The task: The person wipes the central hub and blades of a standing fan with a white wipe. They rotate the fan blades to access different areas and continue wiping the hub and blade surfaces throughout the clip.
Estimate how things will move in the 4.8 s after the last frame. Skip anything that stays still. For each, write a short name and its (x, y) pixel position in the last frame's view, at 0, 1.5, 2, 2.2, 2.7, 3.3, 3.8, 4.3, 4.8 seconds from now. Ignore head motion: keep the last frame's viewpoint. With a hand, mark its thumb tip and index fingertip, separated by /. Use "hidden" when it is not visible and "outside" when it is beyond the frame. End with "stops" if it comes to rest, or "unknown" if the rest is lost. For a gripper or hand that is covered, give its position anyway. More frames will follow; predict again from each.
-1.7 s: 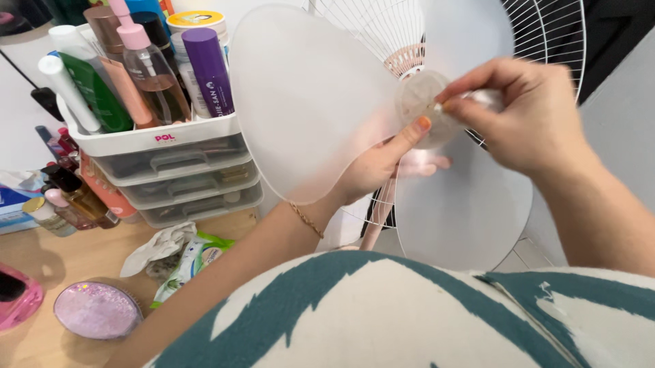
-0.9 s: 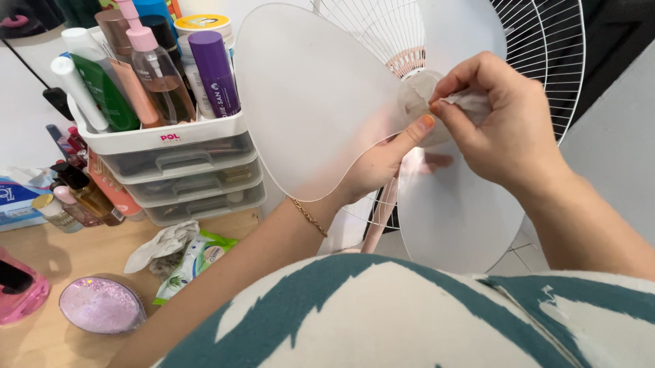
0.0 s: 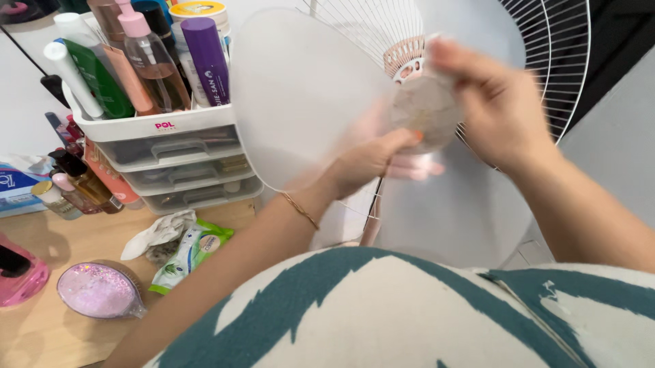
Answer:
translucent three-blade fan propeller: (426, 112) (420, 131) (402, 114) (409, 117) (418, 129) (416, 132) (404, 164) (395, 131) (397, 105)
white cleaning wipe: (438, 59) (476, 41) (436, 88) (517, 42) (472, 31) (441, 41) (464, 95) (457, 99) (418, 125)
left hand: (416, 136)/(418, 92) (403, 149)/(413, 101) (391, 134)/(400, 91) (394, 140)/(402, 96) (402, 151)/(414, 95) (399, 152)/(410, 105) (393, 181)/(401, 140) (388, 144)/(393, 111) (393, 121)/(395, 95)
right hand: (468, 76)/(447, 61) (496, 79)/(471, 58) (478, 109)/(453, 80) (523, 71)/(515, 28) (475, 69)/(480, 24) (451, 73)/(448, 26) (474, 118)/(463, 91) (465, 117)/(457, 96) (450, 139)/(433, 117)

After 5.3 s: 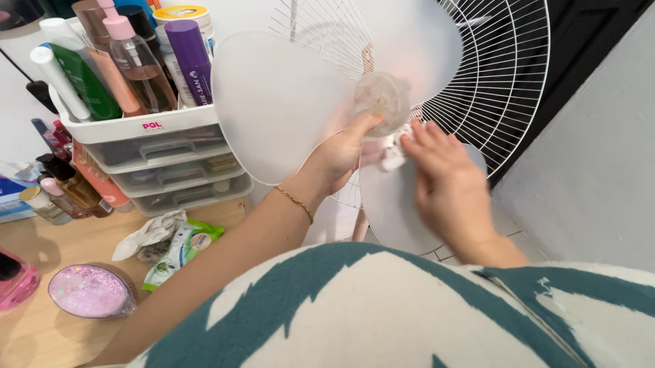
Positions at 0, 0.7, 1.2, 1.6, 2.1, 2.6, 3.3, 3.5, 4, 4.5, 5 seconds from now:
translucent three-blade fan propeller: (381, 103) (369, 107) (358, 99) (356, 95) (373, 113) (375, 111) (388, 114) (396, 126) (392, 154) (391, 156) (418, 178)
white cleaning wipe: (395, 151) (371, 175) (386, 200) (396, 195) (397, 138) (401, 137) (399, 162) (463, 102) (365, 131) (352, 109) (397, 49)
left hand: (374, 118)/(377, 101) (364, 116)/(361, 95) (355, 109)/(359, 100) (354, 104)/(357, 99) (368, 128)/(363, 105) (368, 122)/(367, 107) (380, 125)/(388, 109) (385, 138)/(388, 115) (391, 158)/(393, 123) (393, 153)/(404, 140) (405, 188)/(410, 176)
right hand: (422, 163)/(407, 136) (388, 203)/(383, 164) (393, 242)/(391, 192) (404, 225)/(405, 180) (393, 175)/(409, 127) (410, 174)/(409, 137) (435, 177)/(408, 160) (479, 108)/(469, 90) (383, 147)/(378, 141) (380, 145)/(364, 117) (378, 85)/(405, 30)

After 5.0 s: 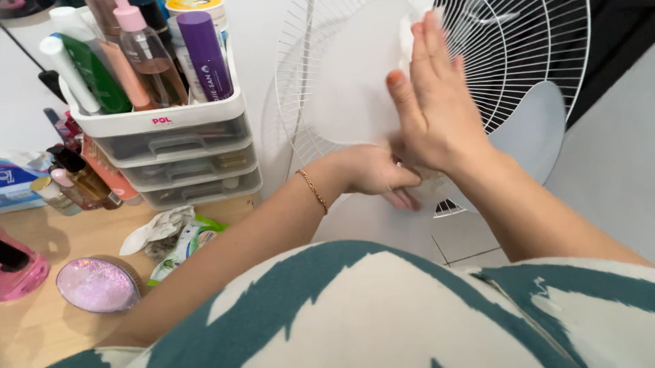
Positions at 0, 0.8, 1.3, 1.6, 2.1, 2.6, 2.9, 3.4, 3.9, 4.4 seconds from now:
translucent three-blade fan propeller: (427, 174) (403, 209) (394, 197) (395, 170) (398, 113) (401, 126) (409, 136) (398, 157) (354, 102) (329, 45)
white cleaning wipe: (409, 39) (454, 75) (445, 78) (473, 49) (532, 57) (530, 99) (525, 97) (501, 62) hidden hidden
left hand: (413, 183)/(419, 172) (388, 199)/(399, 181) (378, 194)/(371, 189) (387, 156)/(377, 123) (359, 133)/(292, 138) (398, 131)/(387, 126) (403, 139)/(395, 133) (392, 160)/(390, 138) (342, 106)/(349, 98) (313, 52)/(327, 53)
right hand: (388, 76)/(419, 19) (462, 35)/(465, 54) (433, 51)/(446, 57) (495, 6)/(494, 20) (579, 19)/(554, 45) (573, 77)/(543, 91) (562, 62)/(546, 91) (510, 44)/(513, 59) (474, 44)/(471, 43) (424, 117)/(424, 107)

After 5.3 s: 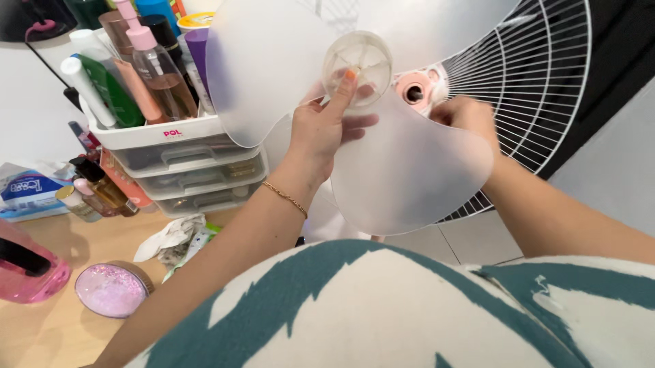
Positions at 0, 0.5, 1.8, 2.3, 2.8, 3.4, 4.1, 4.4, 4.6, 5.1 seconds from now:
translucent three-blade fan propeller: (357, 70) (365, 81) (340, 71) (352, 92) (341, 71) (338, 78) (355, 80) (350, 83) (337, 80) (356, 93)
white cleaning wipe: (440, 84) (442, 91) hidden hidden hidden hidden (439, 141) (459, 91) (443, 147) (458, 114)
left hand: (348, 74)/(350, 72) (356, 84)/(361, 85) (332, 76)/(333, 77) (346, 93)/(342, 88) (333, 77)/(333, 77) (331, 82)/(330, 81) (345, 85)/(344, 78) (343, 88)/(341, 81) (331, 85)/(330, 80) (347, 96)/(350, 87)
right hand: (441, 130)/(439, 125) (453, 78)/(448, 79) (411, 89)/(410, 80) (413, 131)/(415, 130) (454, 125)/(451, 116) (426, 162)/(424, 146) (451, 142)/(450, 137) (473, 90)/(471, 85) (452, 147)/(450, 139) (470, 99)/(477, 105)

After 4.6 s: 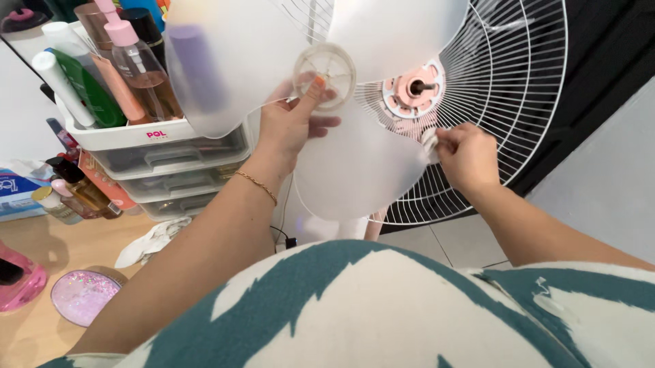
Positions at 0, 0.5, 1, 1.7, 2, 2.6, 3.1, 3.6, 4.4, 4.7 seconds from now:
translucent three-blade fan propeller: (324, 77) (343, 90) (336, 97) (338, 101) (337, 98) (338, 92) (339, 93) (343, 93) (334, 79) (328, 72)
white cleaning wipe: (430, 144) (445, 111) (428, 147) (388, 147) (398, 164) (412, 169) (412, 172) (416, 171) (384, 126) (403, 127)
left hand: (318, 82)/(316, 76) (334, 92)/(337, 83) (328, 99)/(329, 92) (331, 101)/(334, 101) (329, 99)/(333, 101) (330, 94)/(334, 94) (331, 95)/(332, 94) (334, 96)/(336, 97) (325, 81)/(329, 82) (318, 72)/(323, 74)
right hand: (439, 144)/(437, 136) (456, 97)/(463, 102) (433, 144)/(431, 138) (404, 149)/(400, 142) (403, 179)/(396, 171) (427, 169)/(422, 163) (425, 181)/(422, 180) (436, 171)/(430, 168) (394, 147)/(391, 136) (382, 202)/(377, 185)

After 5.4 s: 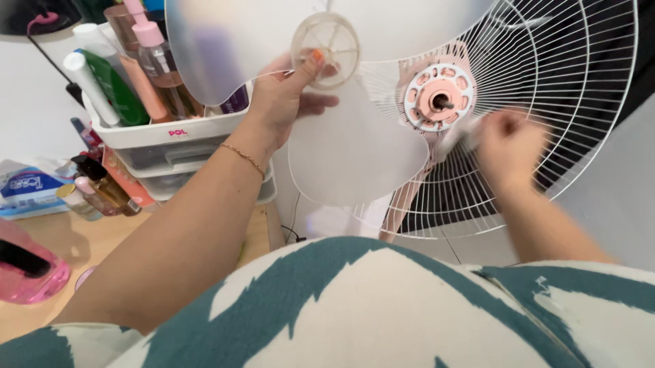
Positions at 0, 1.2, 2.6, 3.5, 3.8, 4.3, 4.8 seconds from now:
translucent three-blade fan propeller: (325, 51) (334, 68) (345, 58) (370, 90) (367, 84) (372, 106) (383, 108)
white cleaning wipe: (463, 135) (456, 73) (463, 71) (447, 89) (503, 52) (515, 59) (487, 123)
left hand: (316, 55)/(325, 56) (323, 73)/(332, 71) (335, 62)/(348, 63) (363, 89)/(373, 95) (358, 84)/(369, 88) (364, 108)/(371, 109) (375, 105)/(380, 115)
right hand: (492, 117)/(481, 127) (470, 78)/(469, 83) (476, 35)/(478, 23) (467, 89)/(459, 88) (492, 82)/(483, 83) (511, 79)/(516, 72) (494, 111)/(478, 110)

